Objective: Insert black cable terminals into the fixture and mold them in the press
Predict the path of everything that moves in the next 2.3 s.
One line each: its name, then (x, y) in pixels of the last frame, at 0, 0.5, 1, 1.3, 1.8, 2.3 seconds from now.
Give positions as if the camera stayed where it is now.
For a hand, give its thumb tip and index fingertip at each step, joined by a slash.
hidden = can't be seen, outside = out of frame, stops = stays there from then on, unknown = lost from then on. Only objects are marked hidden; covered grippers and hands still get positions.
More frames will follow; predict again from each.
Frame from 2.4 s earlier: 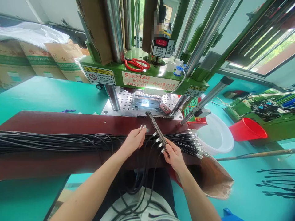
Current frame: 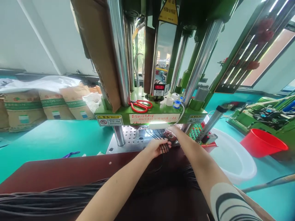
bunch of black cables: (164, 150) (160, 148) (159, 148) (158, 148) (157, 146) (157, 145)
left hand: (168, 140)/(168, 140) (160, 136)/(161, 134) (148, 130)/(145, 130) (144, 133)/(144, 132) (150, 130)/(148, 128) (152, 129)/(151, 127)

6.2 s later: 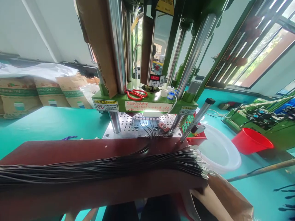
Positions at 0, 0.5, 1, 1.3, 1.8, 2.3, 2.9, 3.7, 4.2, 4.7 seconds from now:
bunch of black cables: hidden hidden hidden hidden hidden hidden (162, 157) (182, 183) (173, 190) (169, 196)
right hand: (192, 188)/(191, 182) (190, 185)/(189, 178) (189, 184)/(190, 176) (189, 184)/(189, 175) (188, 184)/(188, 176) (191, 185)/(190, 177) (199, 209)/(190, 193) (193, 155)/(184, 157) (178, 151)/(168, 145) (163, 169)/(152, 161)

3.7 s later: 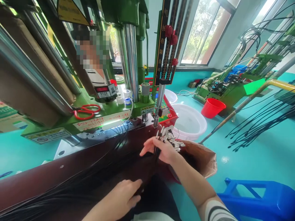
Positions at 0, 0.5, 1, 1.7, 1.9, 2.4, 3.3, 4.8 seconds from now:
slotted metal fixture bar: hidden hidden hidden (137, 134) (143, 137) (149, 142) (146, 143) (144, 141)
bunch of black cables: (151, 166) (146, 175) (142, 183) (125, 195) (126, 197) (134, 195) (133, 199) (135, 186)
left hand: (142, 191)/(143, 190) (154, 160)/(156, 166) (150, 157)/(153, 160) (129, 155)/(131, 158) (132, 155)/(132, 159) (153, 157)/(149, 162) (149, 154)/(146, 160) (134, 148)/(136, 148)
right hand: (155, 138)/(146, 142) (142, 139)/(132, 137) (130, 162)/(119, 158) (145, 137)/(141, 133) (153, 146)/(148, 143) (155, 147)/(149, 143) (153, 152)/(148, 145) (152, 152)/(148, 145)

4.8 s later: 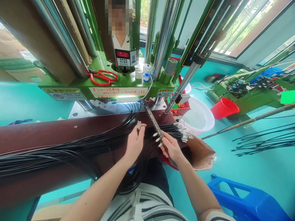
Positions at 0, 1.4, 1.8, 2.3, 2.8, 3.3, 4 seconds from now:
slotted metal fixture bar: (155, 125) (153, 128) (151, 128) (152, 128) (148, 130) (156, 129) (136, 120)
bunch of black cables: (142, 163) (143, 168) (142, 168) (142, 168) (140, 167) (147, 165) (146, 146)
left hand: (146, 128)/(147, 129) (148, 128)/(143, 133) (147, 128)/(142, 134) (139, 125)/(139, 133) (139, 127)/(136, 136) (139, 134)/(139, 129) (107, 133)/(110, 135)
right hand: (163, 137)/(158, 130) (161, 140)/(156, 132) (160, 140)/(155, 133) (161, 140)/(156, 132) (159, 142)/(153, 134) (166, 142)/(161, 135) (151, 118)/(144, 119)

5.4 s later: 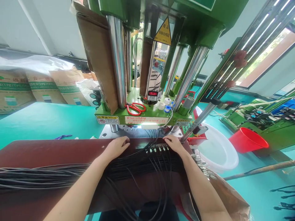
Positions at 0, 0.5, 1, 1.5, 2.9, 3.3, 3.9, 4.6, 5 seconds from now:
bunch of black cables: (152, 140) (152, 140) (152, 140) (152, 140) (154, 135) (153, 134) (155, 134) (156, 135) (154, 130)
left hand: (129, 143)/(129, 143) (128, 143)/(129, 144) (128, 143)/(129, 143) (129, 143)/(129, 144) (152, 128)/(153, 128) (153, 129)/(154, 128) (153, 129)/(153, 129) (154, 129)/(154, 128) (155, 127)/(154, 123)
right hand: (166, 139)/(162, 139) (166, 139)/(162, 140) (166, 139)/(163, 139) (166, 139)/(162, 140) (166, 130)/(162, 129) unknown

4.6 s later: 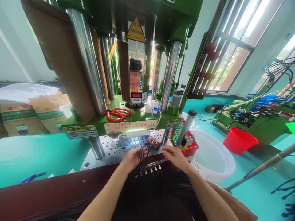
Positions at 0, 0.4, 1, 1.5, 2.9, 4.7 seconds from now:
slotted metal fixture bar: hidden hidden hidden (132, 144) (145, 158) (145, 158)
bunch of black cables: (143, 154) (141, 150) (147, 162) outside (78, 160) (73, 155)
bunch of black cables: (155, 186) (155, 186) (155, 186) (155, 186) (154, 207) (140, 156)
left hand: (142, 147)/(142, 146) (142, 145)/(142, 141) (147, 147)/(150, 146) (139, 205)/(140, 216) (74, 155)/(71, 157) (142, 140)/(142, 140)

